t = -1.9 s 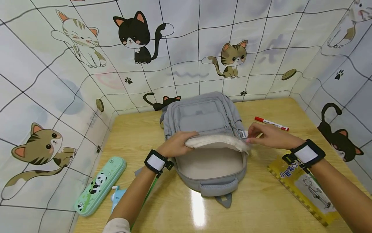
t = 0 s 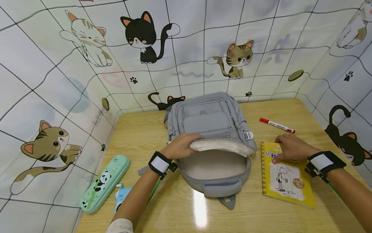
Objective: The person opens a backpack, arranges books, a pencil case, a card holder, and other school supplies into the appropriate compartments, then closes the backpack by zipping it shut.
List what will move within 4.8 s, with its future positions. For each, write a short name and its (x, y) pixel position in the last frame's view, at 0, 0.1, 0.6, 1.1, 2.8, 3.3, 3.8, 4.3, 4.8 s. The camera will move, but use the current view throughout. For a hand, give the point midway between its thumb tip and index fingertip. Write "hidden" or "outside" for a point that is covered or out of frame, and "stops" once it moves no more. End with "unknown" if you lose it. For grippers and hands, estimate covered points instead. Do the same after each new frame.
yellow book: (286, 174) (286, 174) (286, 175) (281, 170) hidden hidden (220, 146) (220, 143) (217, 144)
left hand: (205, 146) (205, 145) (205, 138) (203, 131) (201, 127) (201, 128) (201, 129) stops
right hand: (276, 153) (277, 152) (279, 152) (278, 145) unknown

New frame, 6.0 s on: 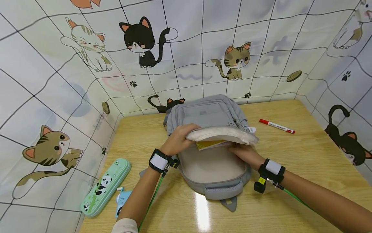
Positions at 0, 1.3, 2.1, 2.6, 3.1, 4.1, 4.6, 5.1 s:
left hand: (203, 135) (206, 160) (212, 143) (225, 123) (225, 125) unknown
right hand: (230, 148) (247, 128) (250, 130) (251, 131) (257, 137) (262, 168) (255, 176) (252, 169)

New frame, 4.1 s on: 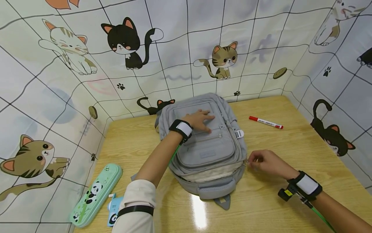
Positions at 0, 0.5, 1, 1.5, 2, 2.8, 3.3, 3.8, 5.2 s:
gray backpack: (203, 144) (202, 145) (202, 145) (201, 145) (204, 146) (205, 146) (203, 144) (205, 144) (197, 151)
right hand: (252, 165) (246, 173) (243, 166) (243, 157) (248, 145) (252, 146) (244, 131) (247, 130) (234, 117)

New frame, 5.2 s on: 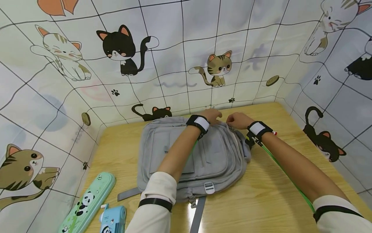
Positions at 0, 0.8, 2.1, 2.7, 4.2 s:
left hand: (223, 119) (221, 123) (235, 129) (235, 127) (233, 134)
right hand: (229, 124) (236, 128) (244, 139) (248, 158) (241, 151)

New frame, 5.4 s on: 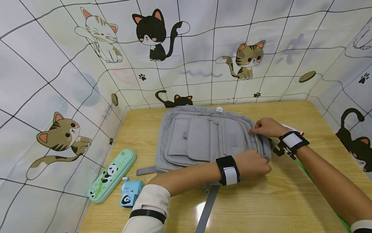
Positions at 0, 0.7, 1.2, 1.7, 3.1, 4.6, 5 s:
left hand: (266, 171) (259, 182) (243, 184) (240, 186) (227, 187) (207, 186) (208, 138)
right hand: (257, 133) (257, 133) (258, 133) (260, 135) (262, 144) (261, 146) (252, 132)

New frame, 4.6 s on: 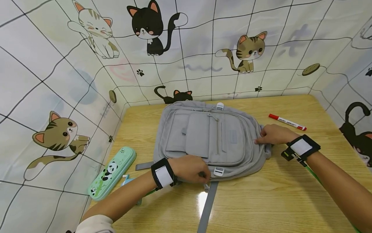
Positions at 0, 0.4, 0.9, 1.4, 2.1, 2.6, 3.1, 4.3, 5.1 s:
left hand: (209, 183) (209, 135) (195, 108) (191, 112) (193, 112) (193, 112) (193, 112) (215, 113) (216, 113)
right hand: (263, 141) (254, 127) (207, 109) (194, 110) (205, 106) (214, 105) (222, 105) (223, 102) (225, 102)

